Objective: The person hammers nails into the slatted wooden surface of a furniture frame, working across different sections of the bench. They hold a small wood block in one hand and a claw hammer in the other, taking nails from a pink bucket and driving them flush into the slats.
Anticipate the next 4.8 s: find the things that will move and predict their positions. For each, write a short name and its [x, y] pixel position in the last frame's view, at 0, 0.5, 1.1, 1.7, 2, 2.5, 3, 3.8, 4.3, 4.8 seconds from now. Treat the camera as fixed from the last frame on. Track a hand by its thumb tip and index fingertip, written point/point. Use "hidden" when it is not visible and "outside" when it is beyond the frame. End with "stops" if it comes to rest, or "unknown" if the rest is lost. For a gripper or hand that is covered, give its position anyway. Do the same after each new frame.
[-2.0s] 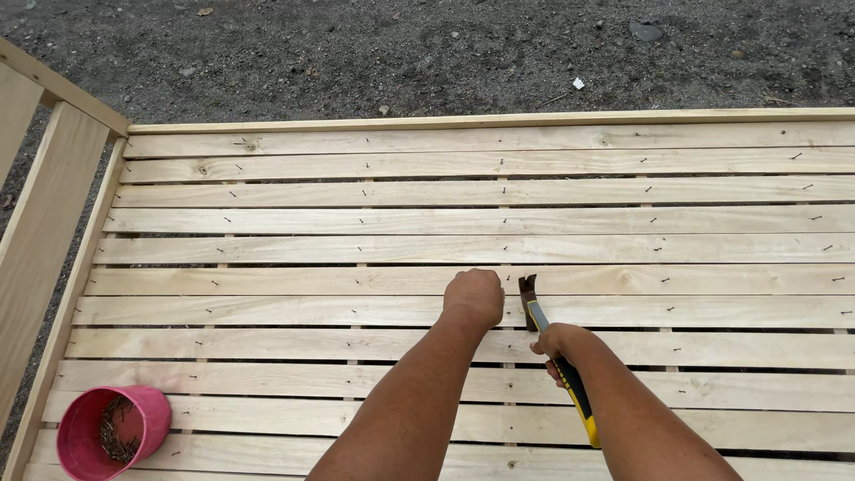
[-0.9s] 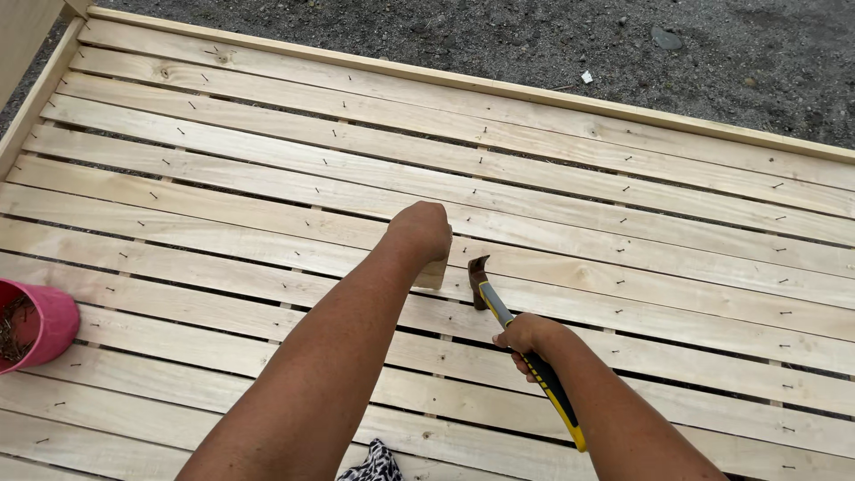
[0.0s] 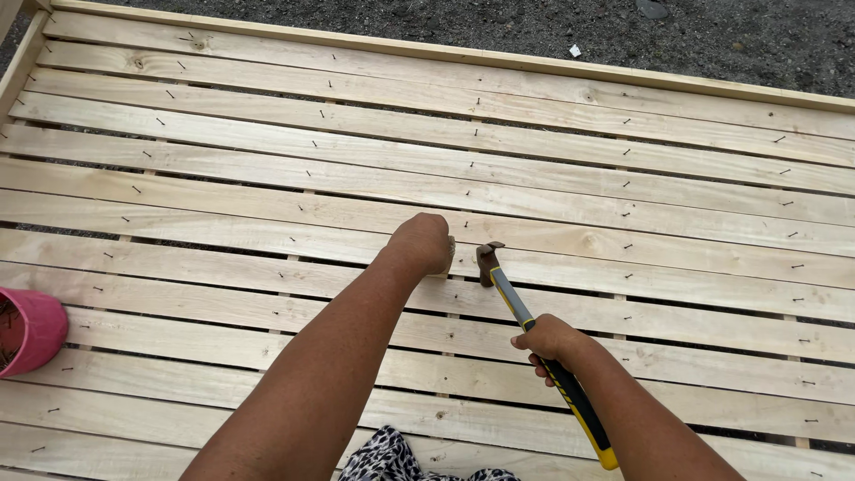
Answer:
claw hammer with yellow and black handle: [532, 334] [528, 346] [519, 361] [519, 357] [523, 367] [520, 365] [518, 363] [519, 360] [512, 353] [518, 362]
small wood block: [448, 258] [447, 257] [450, 252] [460, 266] [455, 266] [477, 248] [450, 282] [432, 216] [377, 201] [375, 212]
left hand: [446, 251]/[435, 249] [444, 257]/[442, 243] [448, 238]/[444, 219] [465, 246]/[463, 229] [458, 250]/[454, 229] [464, 252]/[459, 242] [451, 270]/[448, 248] [421, 219]/[424, 199] [371, 258]/[378, 213] [437, 297]/[431, 265]
right hand: [514, 342]/[530, 351] [512, 355]/[523, 364] [509, 371]/[519, 376] stops

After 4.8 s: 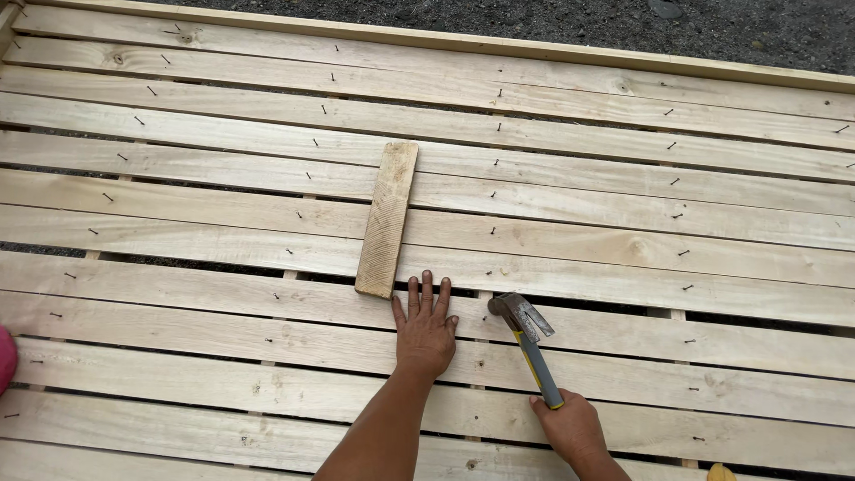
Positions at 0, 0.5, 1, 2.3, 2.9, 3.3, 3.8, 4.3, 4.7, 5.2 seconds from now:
claw hammer with yellow and black handle: [546, 387] [553, 390] [553, 388] [556, 395] [545, 379] [542, 383] [540, 370] [551, 379] [551, 370] [568, 330]
left hand: [453, 315]/[446, 278] [450, 312]/[443, 276] [447, 306]/[441, 271] [449, 309]/[442, 274] [449, 307]/[442, 271] [450, 310]/[443, 274] [449, 312]/[441, 274] [450, 312]/[441, 273] [453, 313]/[444, 275] [464, 304]/[459, 265]
right hand: [531, 397]/[543, 409] [539, 402]/[552, 413] [540, 400]/[552, 413] [536, 403]/[551, 414] [527, 393]/[541, 407] [525, 396]/[538, 412] [526, 385]/[542, 401] [538, 398]/[554, 413] [537, 384]/[549, 391] [545, 333]/[553, 352]

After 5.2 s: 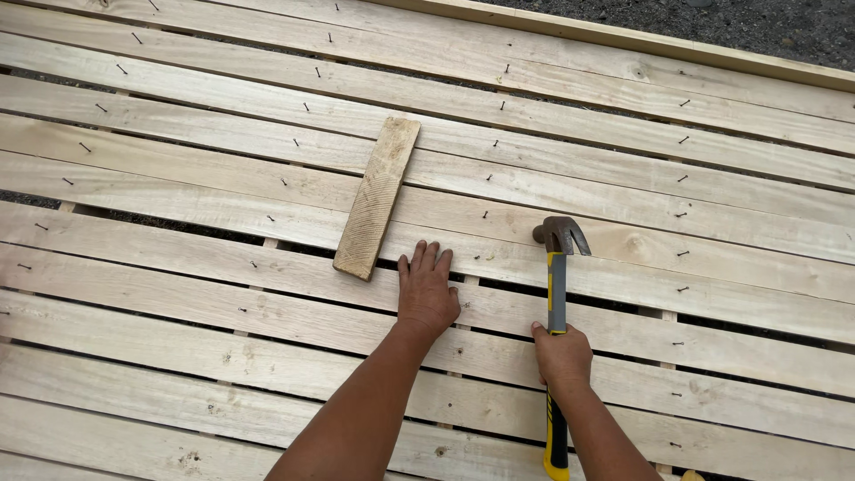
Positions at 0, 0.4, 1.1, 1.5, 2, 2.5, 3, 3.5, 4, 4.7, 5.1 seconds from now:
claw hammer with yellow and black handle: [557, 323] [554, 326] [550, 334] [549, 340] [541, 343] [542, 344] [540, 350] [538, 345] [525, 341] [528, 320] [531, 319]
left hand: [454, 288]/[452, 248] [447, 286]/[475, 257] [443, 286]/[433, 247] stops
right hand: [534, 324]/[540, 344] [529, 326]/[535, 346] [527, 339]/[534, 353] [530, 350]/[540, 362] [527, 358]/[537, 366] [526, 358]/[538, 364] [522, 361]/[534, 367] [519, 359]/[531, 363] [507, 346]/[519, 359] [511, 331]/[523, 350] [507, 329]/[522, 346]

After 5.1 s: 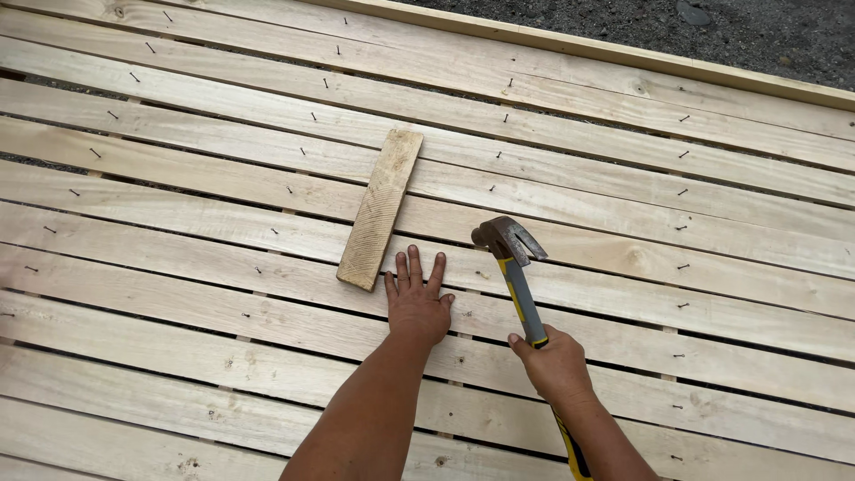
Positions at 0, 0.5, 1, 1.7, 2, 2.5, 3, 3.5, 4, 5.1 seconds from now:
claw hammer with yellow and black handle: [533, 329] [536, 339] [541, 350] [546, 325] [559, 282] [551, 236] [554, 253] [553, 269] [552, 284] [553, 259]
left hand: [449, 295]/[440, 254] [451, 295]/[442, 254] [453, 295]/[444, 254] [449, 299]/[439, 260] [463, 242]/[451, 195] [467, 256]/[453, 213] [471, 204]/[457, 165] [479, 206]/[465, 172] [480, 215]/[466, 181] [469, 213]/[452, 178]
right hand: [509, 338]/[523, 356] [514, 354]/[528, 369] [525, 362]/[538, 369] [518, 327]/[525, 346] [531, 276]/[542, 297] [530, 234]/[540, 252] [537, 252]/[548, 264] [543, 274]/[552, 285] [543, 291]/[553, 299] [533, 267]/[544, 281]

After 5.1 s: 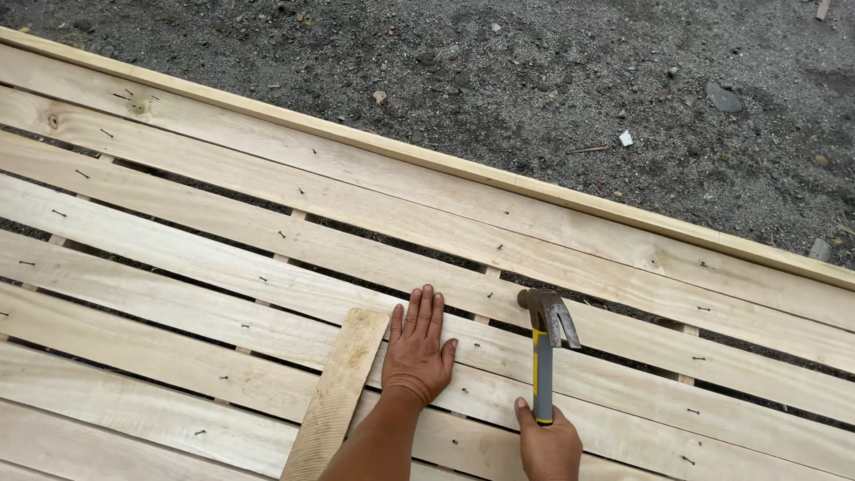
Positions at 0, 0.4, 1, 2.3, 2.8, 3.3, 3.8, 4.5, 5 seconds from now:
claw hammer with yellow and black handle: [542, 390] [542, 359] [554, 359] [554, 346] [548, 347] [547, 344] [549, 345] [563, 348] [555, 351]
left hand: [452, 338]/[435, 293] [450, 314]/[445, 275] [485, 274]/[506, 247] [475, 274]/[502, 245] [473, 278]/[498, 249] [446, 257]/[442, 216] [443, 253]/[446, 223] [471, 272]/[450, 221] [473, 275]/[455, 230]
right hand: [519, 400]/[530, 411] [522, 354]/[530, 371] [531, 358]/[537, 377] [530, 349]/[542, 361] [528, 352]/[539, 359] [530, 355]/[539, 360] [532, 355]/[542, 363] [534, 357]/[542, 373] [540, 352]/[565, 373]

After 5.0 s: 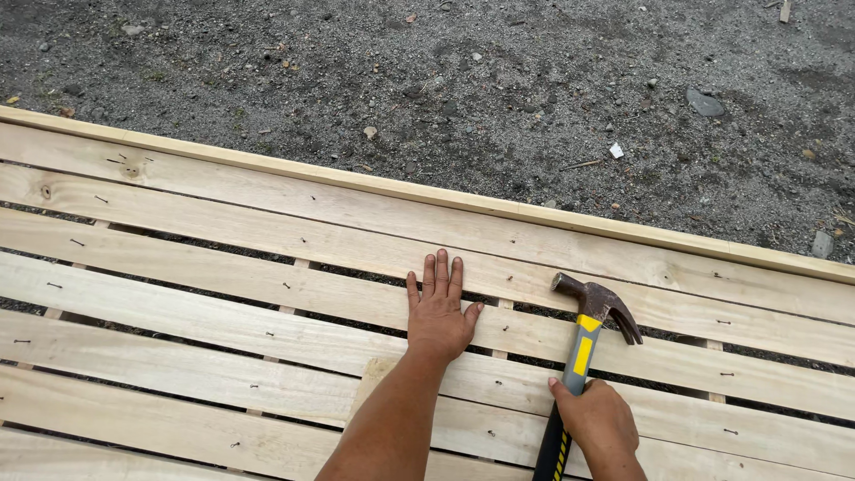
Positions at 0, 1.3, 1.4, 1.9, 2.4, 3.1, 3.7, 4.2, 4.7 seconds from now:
claw hammer with yellow and black handle: [574, 377] [574, 385] [574, 385] [574, 385] [574, 385] [574, 385] [572, 388] [582, 399] [571, 393]
right hand: [557, 377]/[585, 396] [507, 283]/[516, 294] [508, 284]/[517, 295] [511, 284]/[518, 292] [508, 286]/[516, 295] [503, 285]/[510, 293] [574, 340]/[597, 361] [557, 404]/[558, 408] [545, 442]/[555, 440]

